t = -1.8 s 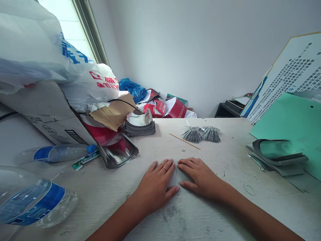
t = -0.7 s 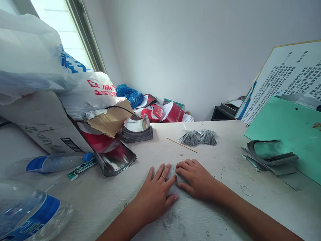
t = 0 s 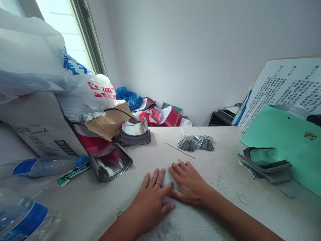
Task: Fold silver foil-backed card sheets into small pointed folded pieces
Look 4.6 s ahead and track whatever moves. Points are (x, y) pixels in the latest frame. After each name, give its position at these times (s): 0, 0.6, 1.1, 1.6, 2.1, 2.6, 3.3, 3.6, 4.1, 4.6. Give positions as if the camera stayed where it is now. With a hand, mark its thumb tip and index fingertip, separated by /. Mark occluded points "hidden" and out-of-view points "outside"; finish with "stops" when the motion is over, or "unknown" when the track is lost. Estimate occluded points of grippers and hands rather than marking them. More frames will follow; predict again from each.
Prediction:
silver foil-backed card sheet: (171, 188) (178, 191) (174, 189) (172, 191) (172, 193) (172, 192) stops
left hand: (174, 204)/(173, 186) (172, 208)/(176, 188) (174, 207)/(176, 186) (177, 204)/(175, 185) (167, 196)/(172, 190) (168, 197)/(171, 191) (173, 195)/(170, 191) (173, 199)/(172, 186) stops
right hand: (168, 193)/(168, 171) (182, 184)/(187, 175) (182, 178)/(178, 169) (173, 188)/(166, 176) (175, 194)/(168, 183) (176, 196)/(168, 184) (175, 198)/(167, 184) (177, 197)/(169, 185) (176, 198)/(168, 183) (176, 197)/(168, 178)

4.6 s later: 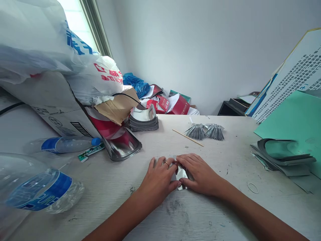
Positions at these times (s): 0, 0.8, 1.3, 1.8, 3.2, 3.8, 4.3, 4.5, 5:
left hand: (179, 182)/(178, 172) (179, 180)/(177, 174) (176, 174)/(176, 174) stops
right hand: (183, 180)/(175, 162) (186, 169)/(184, 172) (185, 167)/(181, 168) (186, 166)/(182, 168) (186, 170)/(182, 164) (187, 173)/(182, 161) (187, 174)/(182, 158) stops

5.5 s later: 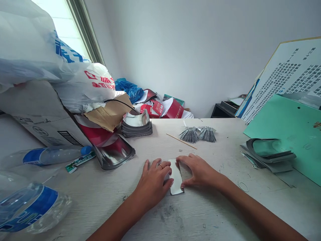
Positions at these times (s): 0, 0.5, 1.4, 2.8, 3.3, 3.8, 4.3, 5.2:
silver foil-backed card sheet: (175, 177) (175, 177) (174, 177) (177, 183) stops
left hand: (170, 180)/(171, 178) (171, 183)/(171, 178) (172, 194)/(172, 175) (172, 189)/(174, 191) (176, 192)/(179, 182) (177, 192)/(178, 175) (177, 193)/(179, 173) (178, 192)/(178, 176)
right hand: (182, 189)/(176, 163) (182, 195)/(176, 163) (179, 191)/(175, 166) (185, 172)/(179, 172) (181, 180)/(179, 172) (181, 195)/(173, 167) (181, 195)/(173, 167) (181, 182)/(174, 175)

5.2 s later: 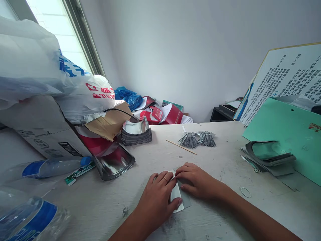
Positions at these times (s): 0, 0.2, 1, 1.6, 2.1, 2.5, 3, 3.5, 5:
left hand: (180, 200)/(180, 183) (179, 199)/(180, 182) (177, 201)/(178, 184) (166, 194)/(171, 198) (165, 185)/(169, 187) (164, 186)/(168, 181) (165, 187)/(166, 182) (169, 195)/(167, 196) (175, 194)/(174, 188)
right hand: (183, 189)/(175, 182) (180, 187)/(173, 180) (178, 187)/(172, 180) (172, 201)/(173, 181) (172, 201)/(174, 182) (172, 200)/(173, 180) (173, 201)/(174, 181) (174, 201)/(173, 180) (179, 211)/(175, 184)

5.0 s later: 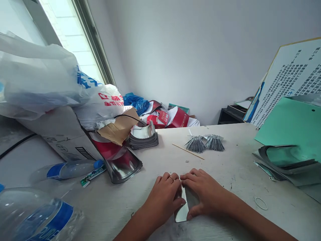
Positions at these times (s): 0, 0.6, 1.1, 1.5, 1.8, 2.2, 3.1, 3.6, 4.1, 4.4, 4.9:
silver foil-backed card sheet: (184, 201) (185, 205) (187, 208) (186, 204) (185, 199) (186, 198) (186, 197) (184, 193) stops
left hand: (183, 201)/(182, 195) (183, 199)/(183, 186) (186, 207)/(187, 200) (184, 208)/(189, 200) (178, 203)/(184, 199) (181, 200)/(185, 196) (179, 196)/(183, 197) (181, 191)/(183, 188) stops
right hand: (187, 219)/(183, 190) (194, 190)/(194, 194) (193, 189)/(193, 192) (192, 194)/(186, 186) (192, 197)/(185, 184) (195, 196)/(194, 184) (197, 185)/(194, 182) (198, 182)/(196, 183) (199, 181)/(198, 183) (199, 182)/(195, 183) (196, 182)/(196, 189)

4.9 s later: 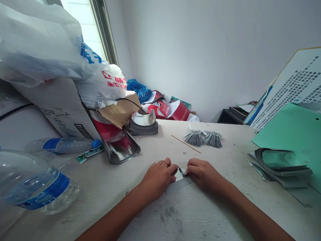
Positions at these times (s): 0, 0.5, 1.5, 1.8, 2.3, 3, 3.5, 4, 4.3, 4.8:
silver foil-backed card sheet: (177, 179) (178, 183) (181, 183) (180, 182) (181, 182) (180, 181) (184, 179) (183, 178) (182, 176) (180, 181)
left hand: (174, 179)/(177, 174) (173, 179)/(180, 174) (173, 177)/(183, 178) (171, 178)/(183, 179) (169, 179)/(183, 180) (170, 180)/(184, 180) (164, 184)/(183, 183) (165, 181)/(180, 182) stops
right hand: (190, 172)/(189, 179) (193, 174)/(191, 181) (191, 176)/(185, 179) (191, 177)/(186, 180) (189, 177)/(186, 181) (190, 178)/(187, 182) (199, 179)/(185, 179) (208, 179)/(193, 179) (198, 173)/(186, 172) (195, 178)/(180, 175)

